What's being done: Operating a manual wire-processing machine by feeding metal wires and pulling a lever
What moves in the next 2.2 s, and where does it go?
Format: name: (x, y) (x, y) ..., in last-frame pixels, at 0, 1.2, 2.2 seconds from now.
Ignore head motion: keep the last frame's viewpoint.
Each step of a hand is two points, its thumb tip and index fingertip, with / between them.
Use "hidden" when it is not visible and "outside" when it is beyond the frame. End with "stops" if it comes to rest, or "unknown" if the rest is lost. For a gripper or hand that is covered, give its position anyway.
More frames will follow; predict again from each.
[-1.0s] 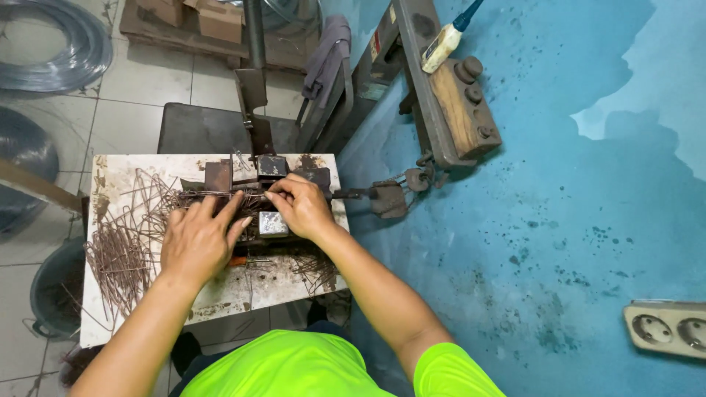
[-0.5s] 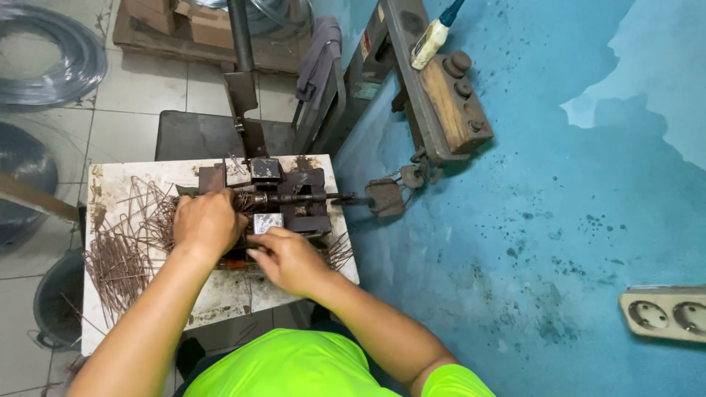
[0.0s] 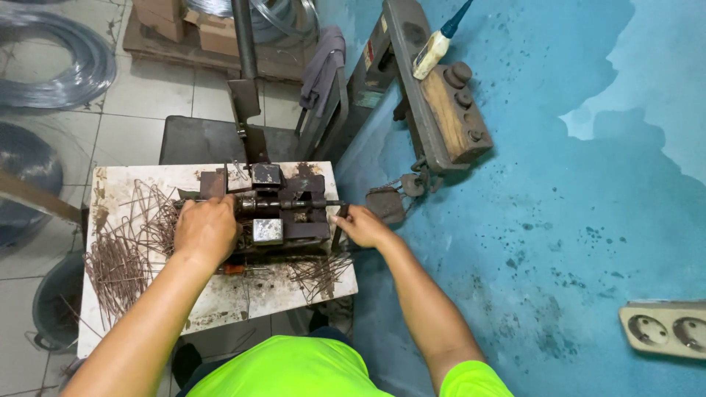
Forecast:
long dark metal lever: (246, 62) (246, 62) (271, 215)
metal crank handle: (340, 224) (336, 233) (340, 156)
left hand: (227, 215)/(230, 213) (249, 99)/(217, 65) (302, 266)/(303, 255)
right hand: (341, 219)/(346, 222) (327, 266)/(335, 231) (350, 136)/(355, 124)

